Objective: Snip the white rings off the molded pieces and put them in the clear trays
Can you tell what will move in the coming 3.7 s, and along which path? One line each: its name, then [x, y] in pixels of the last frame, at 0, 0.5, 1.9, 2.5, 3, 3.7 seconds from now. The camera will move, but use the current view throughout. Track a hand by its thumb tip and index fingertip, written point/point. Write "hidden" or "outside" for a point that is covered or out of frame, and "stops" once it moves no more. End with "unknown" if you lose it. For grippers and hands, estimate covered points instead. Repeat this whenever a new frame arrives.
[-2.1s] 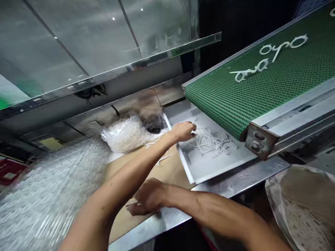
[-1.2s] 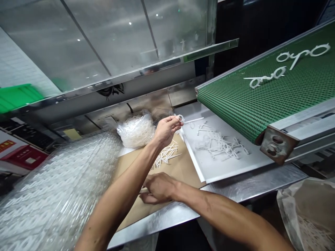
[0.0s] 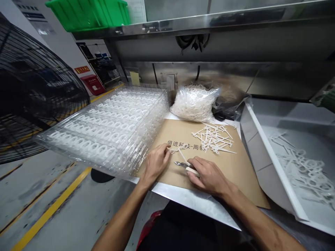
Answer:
white molded piece with stem: [180, 150] [177, 147] [186, 154] [187, 155] [187, 155] [193, 153]
white plastic ring: [169, 150] [171, 151] [173, 155] stops
white plastic ring: hidden [181, 143] [189, 146] [190, 147] [191, 147] [200, 147]
left hand: [170, 151]/[172, 147] [171, 151]/[172, 150] [175, 159]/[175, 151] stops
right hand: [190, 172]/[188, 165] [191, 171]/[188, 166] [190, 165]/[187, 171] [189, 165]/[187, 171] [189, 165]/[188, 173] [189, 166]/[191, 176]

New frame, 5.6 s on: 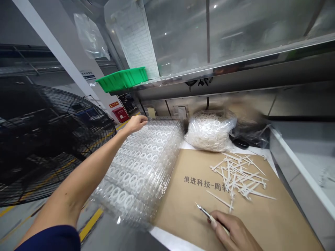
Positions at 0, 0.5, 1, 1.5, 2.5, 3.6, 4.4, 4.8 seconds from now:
small cutters with white handles: [208, 215] [199, 238] [198, 241] [215, 213] [223, 204] [221, 200] stops
white molded piece with stem: [221, 201] [221, 201] [234, 190] [215, 173] [213, 172] [218, 182] [220, 184] [221, 184]
white plastic ring: hidden hidden hidden [206, 171] [207, 182] [208, 183] stops
left hand: [148, 122]/[148, 121] [216, 193]/[212, 186] [238, 191]/[242, 184] [211, 178]/[207, 165] [206, 184]/[209, 183] [210, 189]/[207, 179] stops
right hand: [212, 219]/[211, 231] outside/[204, 237] outside/[207, 239] [218, 220]/[214, 218] [223, 200]/[219, 212] [223, 202]/[218, 212] [224, 202]/[222, 216] [224, 203]/[221, 217]

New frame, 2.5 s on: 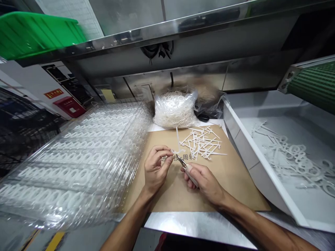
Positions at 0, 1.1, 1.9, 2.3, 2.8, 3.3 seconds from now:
white molded piece with stem: [178, 144] [183, 152] [185, 153] stops

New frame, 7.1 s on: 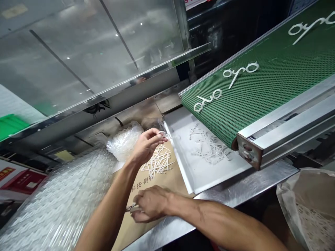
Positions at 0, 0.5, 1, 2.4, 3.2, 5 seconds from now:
small cutters with white handles: [134, 208] [132, 219] [136, 214] [132, 204] stops
white molded piece with stem: [166, 135] [125, 187] [128, 191] [121, 195] [127, 195] [128, 174]
white plastic ring: [161, 134] [120, 197] [126, 199] [116, 205] [118, 206] outside
white plastic ring: hidden hidden hidden [142, 180] [149, 179] [166, 167]
left hand: [162, 136]/[159, 136] [125, 195]/[125, 195] [129, 203]/[132, 200] [119, 206]/[115, 201] [123, 207]/[117, 202] outside/[59, 248]
right hand: [132, 217]/[139, 206] [136, 222]/[139, 215] [139, 216]/[139, 212] [133, 205]/[134, 210] [133, 205]/[137, 210] [131, 205]/[138, 215]

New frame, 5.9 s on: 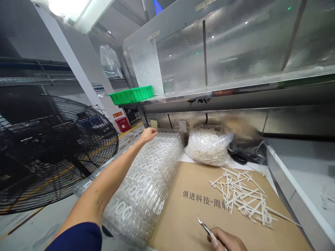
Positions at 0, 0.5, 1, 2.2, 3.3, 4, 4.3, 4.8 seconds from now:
small cutters with white handles: [206, 240] [203, 246] [200, 250] [208, 243] [222, 217] stops
white molded piece with stem: [263, 211] [263, 211] [301, 225] [203, 195] [213, 201] [216, 202] stops
white plastic ring: [267, 218] hidden hidden [200, 197] [205, 200] [205, 201] stops
left hand: [161, 133]/[159, 132] [228, 184]/[231, 183] [259, 201]/[260, 198] [204, 201]/[200, 196] [205, 202]/[208, 196] [206, 203]/[210, 197] stops

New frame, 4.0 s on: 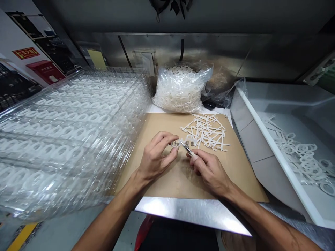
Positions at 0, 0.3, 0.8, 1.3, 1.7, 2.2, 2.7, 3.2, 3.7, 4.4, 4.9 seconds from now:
small cutters with white handles: [191, 153] [190, 152] [190, 152] [190, 152] [188, 152] [187, 153] [187, 154] [188, 155] [187, 155] [176, 170] [173, 174]
white molded piece with stem: [186, 142] [187, 141] [188, 141] [189, 142] [232, 161] stops
white plastic ring: [175, 144] [176, 144] [177, 144] [176, 145] [175, 142] [171, 142] [170, 141] [96, 222] [103, 71] hidden hidden
left hand: [176, 146]/[181, 139] [175, 146]/[181, 139] [176, 147]/[181, 141] [177, 147]/[182, 140] [175, 145]/[177, 134] [173, 146]/[173, 137] [175, 147]/[173, 138] [40, 230]/[71, 209] [102, 69]/[104, 70] [150, 75]/[153, 74] [283, 133]/[271, 134]
right hand: [192, 155]/[192, 165] [192, 156]/[192, 165] [192, 155]/[192, 166] [192, 156]/[190, 166] [191, 155]/[191, 167] [190, 158]/[190, 167] [191, 159]/[186, 164] [190, 160]/[184, 162] [189, 159]/[184, 161] [182, 178]/[178, 171] [178, 189]/[180, 173]

